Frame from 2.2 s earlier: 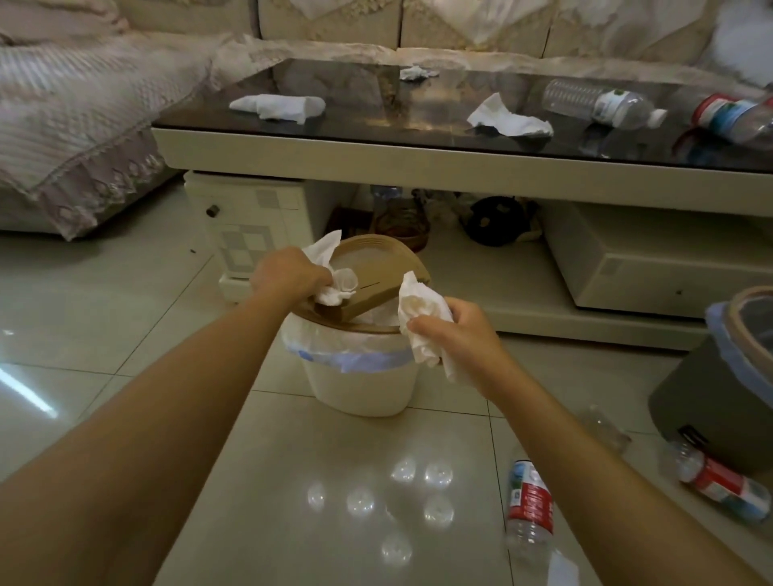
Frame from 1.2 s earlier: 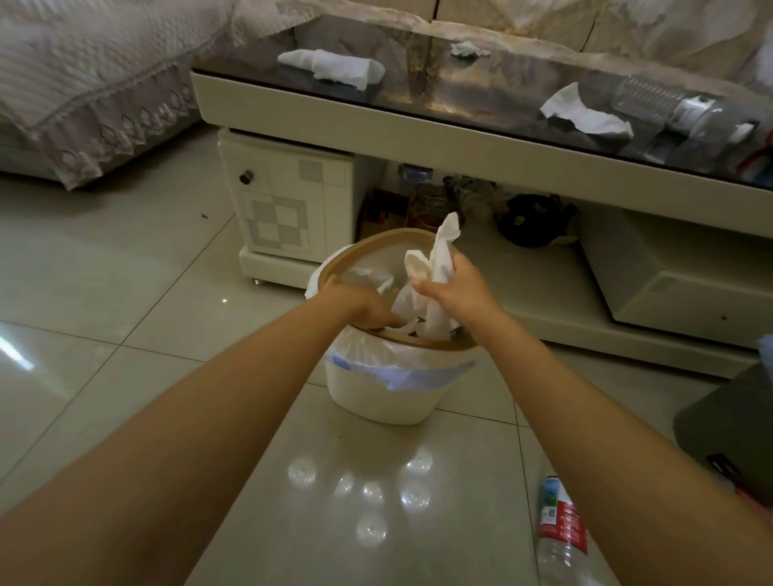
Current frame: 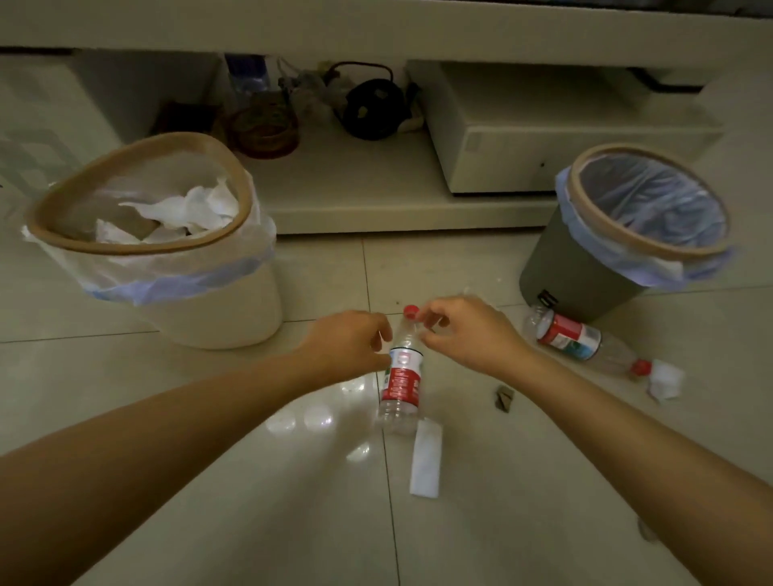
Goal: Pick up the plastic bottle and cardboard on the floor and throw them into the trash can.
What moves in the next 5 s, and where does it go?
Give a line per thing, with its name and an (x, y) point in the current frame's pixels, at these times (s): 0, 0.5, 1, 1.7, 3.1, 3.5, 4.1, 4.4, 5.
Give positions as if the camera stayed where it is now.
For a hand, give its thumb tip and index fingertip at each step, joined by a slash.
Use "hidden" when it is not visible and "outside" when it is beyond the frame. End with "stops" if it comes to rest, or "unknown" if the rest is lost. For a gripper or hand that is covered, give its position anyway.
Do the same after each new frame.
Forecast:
white paper strip: (426, 458) (426, 458) (448, 415) (473, 332) (434, 349) (526, 389) (621, 467) (616, 469) (604, 438)
large brown cardboard piece: (474, 313) (474, 313) (474, 313) (474, 313) (444, 322) (536, 362) (639, 442) (637, 445) (621, 411)
tiny dark cardboard scrap: (504, 398) (504, 398) (503, 404) (502, 396) (431, 422) (537, 443) (649, 543) (644, 533) (660, 478)
small brown cardboard scrap: (647, 530) (647, 530) (647, 530) (647, 530) (647, 530) (647, 530) (643, 520) (633, 511) (632, 463)
left hand: (395, 354)/(392, 333) (442, 445)/(446, 396) (442, 398)/(435, 383) (468, 328)/(462, 309) (435, 341)/(418, 334) (530, 380)/(513, 374) (628, 457)/(606, 442) (625, 460)/(602, 445) (614, 427)/(591, 412)
right hand: (417, 330)/(413, 316) (495, 383)/(486, 360) (493, 383)/(482, 365) (504, 402)/(501, 393) (436, 409)/(423, 404) (540, 437)/(537, 427) (658, 537)/(663, 513) (648, 522)/(648, 498) (658, 464)/(676, 462)

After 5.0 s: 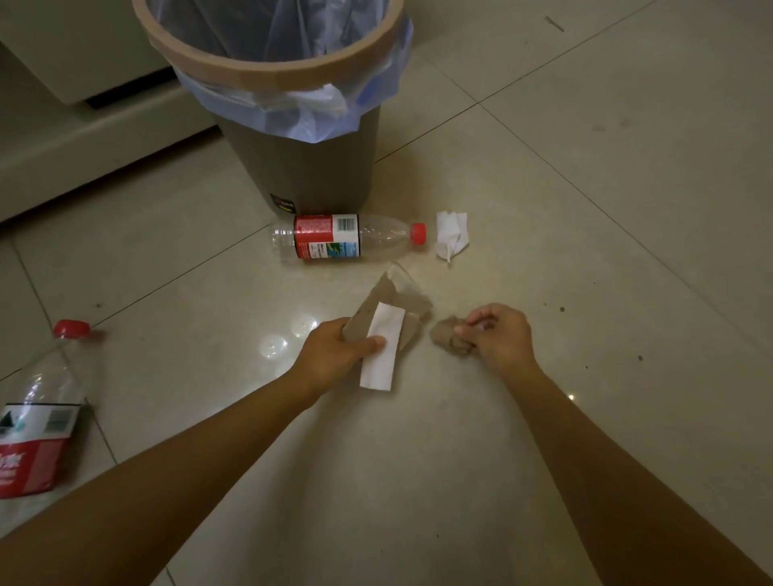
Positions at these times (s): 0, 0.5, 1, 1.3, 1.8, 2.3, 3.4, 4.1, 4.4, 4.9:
white paper strip: (382, 347) (379, 342) (362, 344) (328, 342) (121, 372) outside outside outside outside hidden
large brown cardboard piece: (389, 306) (380, 297) (362, 300) (324, 298) (82, 325) outside hidden outside outside hidden
tiny dark cardboard scrap: (459, 348) (445, 254) (439, 270) (407, 313) (177, 358) outside hidden hidden hidden hidden
small brown cardboard scrap: (448, 335) (446, 238) (434, 258) (405, 296) (159, 342) outside hidden hidden hidden hidden
small white paper scrap: (452, 234) (452, 234) (450, 241) (419, 270) (155, 296) outside hidden hidden hidden hidden
red-capped plastic bottle: (36, 429) (36, 429) (36, 429) (36, 429) (36, 429) (36, 429) (36, 429) (36, 429) (74, 405) (145, 322)
left hand: (385, 331)/(371, 318) (376, 318)/(369, 311) (357, 321)/(350, 316) (314, 330)/(308, 320) outside/(4, 399) outside outside outside (64, 442)/(11, 386) (158, 347)/(127, 317)
right hand: (455, 333)/(466, 325) (448, 236)/(472, 228) (439, 256)/(449, 255) (406, 295)/(422, 288) (159, 347)/(176, 313) outside unknown

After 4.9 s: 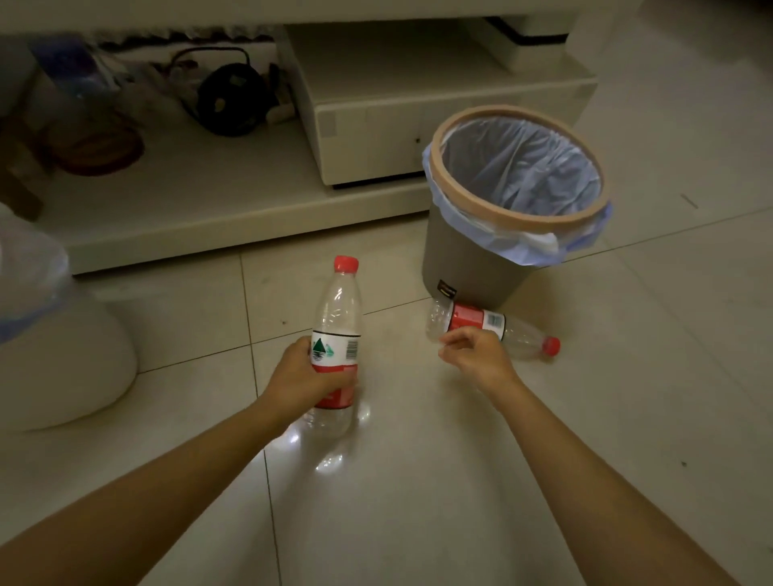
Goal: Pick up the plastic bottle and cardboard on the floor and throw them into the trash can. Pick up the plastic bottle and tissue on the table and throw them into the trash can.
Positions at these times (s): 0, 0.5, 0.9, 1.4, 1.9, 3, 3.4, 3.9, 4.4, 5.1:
red-capped plastic bottle: (335, 350) (363, 351) (367, 349) (340, 279) (483, 45) (477, 193) stops
red-capped plastic bottle: (492, 329) (463, 363) (472, 389) (425, 327) (560, 52) (516, 184) (506, 214) stops
left hand: (358, 376)/(340, 345) (386, 379)/(359, 340) (390, 380)/(365, 339) (367, 282)/(346, 258) (529, 30)/(488, 22) (438, 142)/(436, 139) (258, 98)/(254, 86) unknown
right hand: (440, 352)/(441, 340) (448, 328)/(456, 323) (451, 396)/(495, 364) (396, 338)/(428, 300) (540, 28)/(577, 16) (461, 140)/(460, 143) (345, 97)/(341, 94) unknown

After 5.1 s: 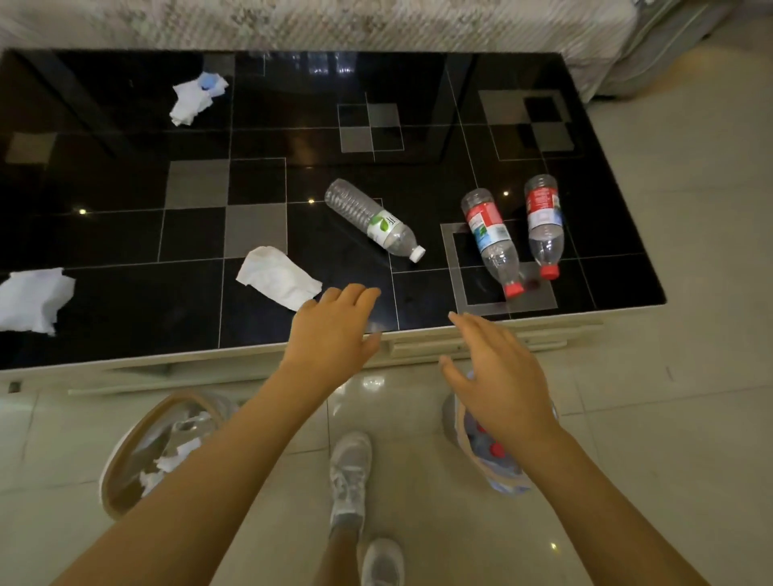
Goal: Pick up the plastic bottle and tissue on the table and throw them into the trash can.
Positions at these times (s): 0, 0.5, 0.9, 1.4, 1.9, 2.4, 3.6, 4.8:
white-capped clear bottle: (373, 220) (373, 220) (375, 223) (400, 254) (434, 249) (522, 344) (494, 391) (494, 391)
red-capped plastic bottle: (492, 240) (492, 240) (487, 230) (474, 238) (498, 261) (548, 379) (491, 446) (491, 446)
left hand: (379, 322)/(375, 278) (379, 249)/(393, 208) (398, 230)/(421, 203) (432, 248)/(431, 207) (467, 253)/(483, 211) (560, 359)/(570, 312) (560, 343)/(564, 323) (496, 284)/(495, 246)
right hand: (444, 356)/(454, 308) (422, 251)/(433, 216) (473, 248)/(488, 215) (468, 253)/(483, 212) (503, 261)/(526, 230) (579, 380)/(594, 346) (571, 352)/(576, 345) (533, 278)/(565, 249)

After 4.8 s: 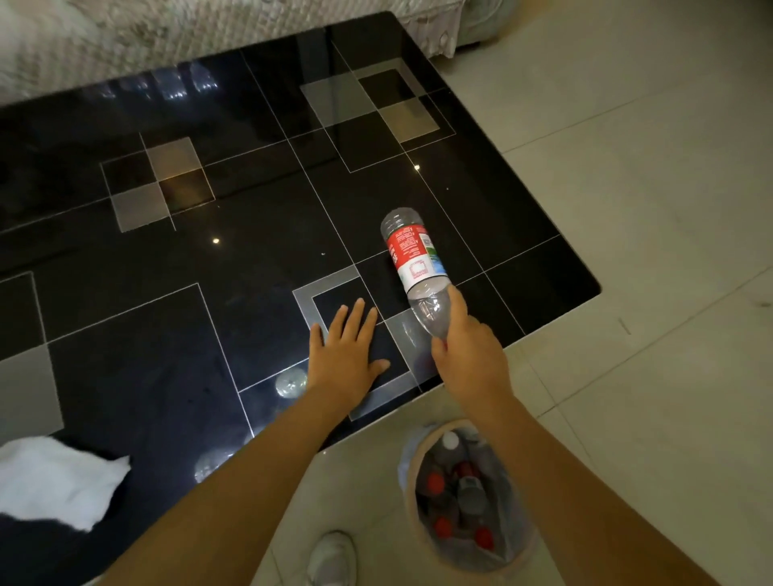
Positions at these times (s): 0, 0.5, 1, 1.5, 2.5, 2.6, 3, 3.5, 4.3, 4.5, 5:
red-capped plastic bottle: (418, 268) (503, 463) (523, 564) outside hidden hidden hidden hidden hidden hidden hidden
flat white tissue: (58, 481) (58, 481) (58, 481) (58, 481) (58, 481) (58, 481) (58, 481) (33, 473) outside outside outside
left hand: (389, 355)/(372, 301) (449, 478)/(405, 409) outside/(454, 509) outside/(389, 531) outside outside outside outside outside outside outside
right hand: (431, 336)/(459, 282) (539, 519)/(551, 485) outside/(554, 558) outside/(511, 578) outside outside outside (22, 528)/outside outside outside outside

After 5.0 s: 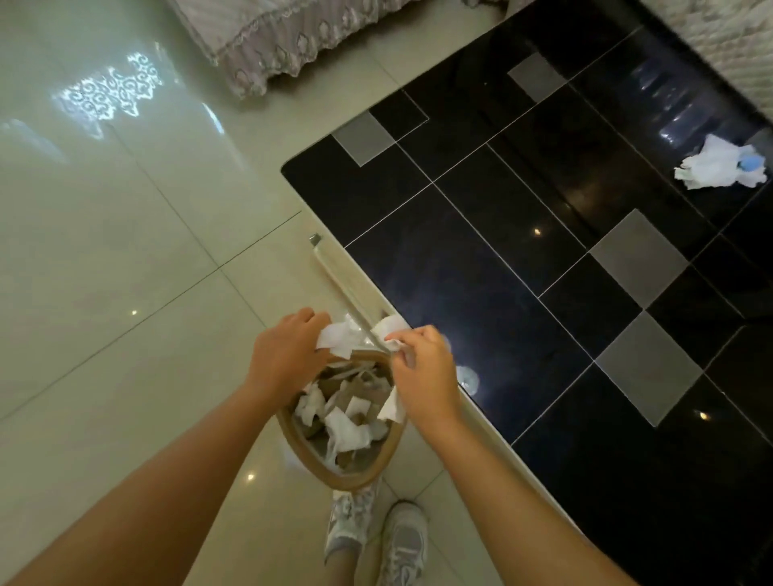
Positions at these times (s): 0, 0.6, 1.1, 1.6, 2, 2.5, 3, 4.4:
flat white tissue: (390, 350) (366, 409) (369, 408) (369, 408) hidden hidden hidden hidden
ragged white tissue: (341, 337) (336, 434) (330, 425) (330, 425) hidden hidden hidden hidden
white and blue tissue: (720, 164) (720, 164) (720, 164) (720, 164) (720, 164) (720, 164) (688, 157) (343, 417)
left hand: (330, 341)/(329, 325) (342, 417)/(342, 365) (402, 277)/(396, 271) (552, 203)/(547, 171) (652, 209)/(667, 148) (618, 233)/(643, 169) (617, 231)/(641, 170) (299, 424)/(301, 382)
right hand: (399, 348)/(386, 340) (356, 412)/(361, 381) (446, 310)/(450, 282) (640, 227)/(652, 193) (699, 211)/(734, 177) (691, 178)/(741, 144) (698, 159)/(697, 151) (359, 436)/(350, 399)

